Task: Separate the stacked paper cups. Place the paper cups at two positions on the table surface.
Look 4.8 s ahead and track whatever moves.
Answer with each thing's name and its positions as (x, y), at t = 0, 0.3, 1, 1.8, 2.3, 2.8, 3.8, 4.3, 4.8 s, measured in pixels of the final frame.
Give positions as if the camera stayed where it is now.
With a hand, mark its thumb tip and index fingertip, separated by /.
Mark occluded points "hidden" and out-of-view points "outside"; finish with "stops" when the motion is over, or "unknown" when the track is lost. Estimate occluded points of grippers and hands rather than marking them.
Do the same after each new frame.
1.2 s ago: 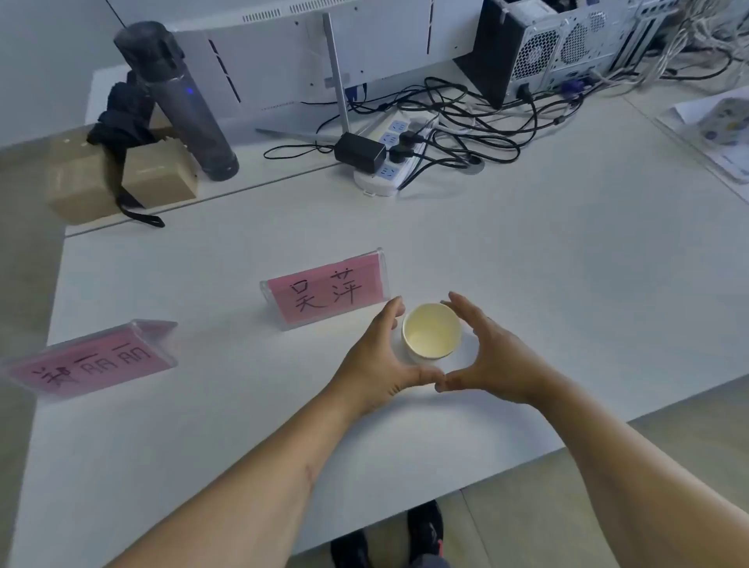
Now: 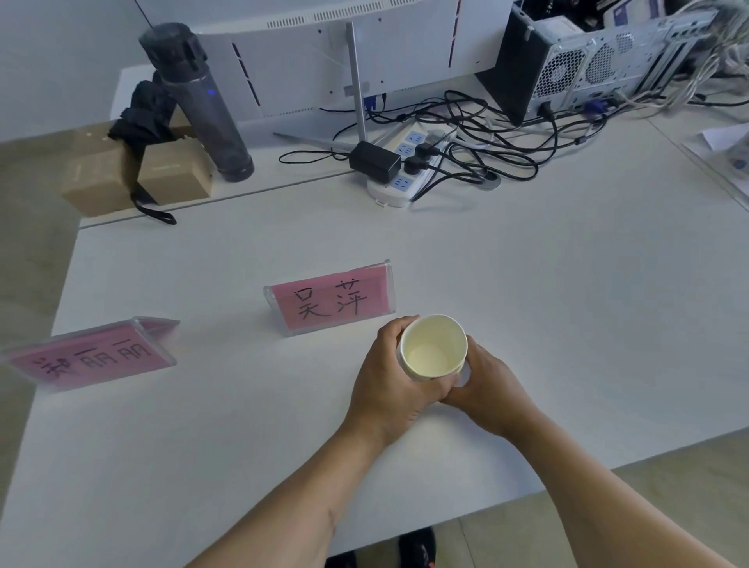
white paper cup: (432, 349) (438, 328) (228, 234) (30, 244) (87, 262) (120, 274) (114, 279) stops
white paper cup: (461, 374) (462, 366) (361, 289) (151, 210) (130, 208) (159, 205) (292, 203) (325, 237) (330, 241)
left hand: (463, 381)/(425, 324) (471, 362)/(427, 304) (264, 263)/(172, 187) (46, 254)/outside (93, 270)/(27, 222) (117, 282)/(78, 236) (174, 238)/(139, 205) (228, 246)/(194, 216) (237, 242)/(207, 217)
right hand: (422, 387)/(433, 339) (420, 379)/(430, 341) (351, 333)/(361, 260) (138, 254)/(156, 186) (118, 244)/(134, 186) (144, 236)/(165, 185) (284, 235)/(295, 188) (322, 262)/(325, 222) (328, 267)/(329, 223)

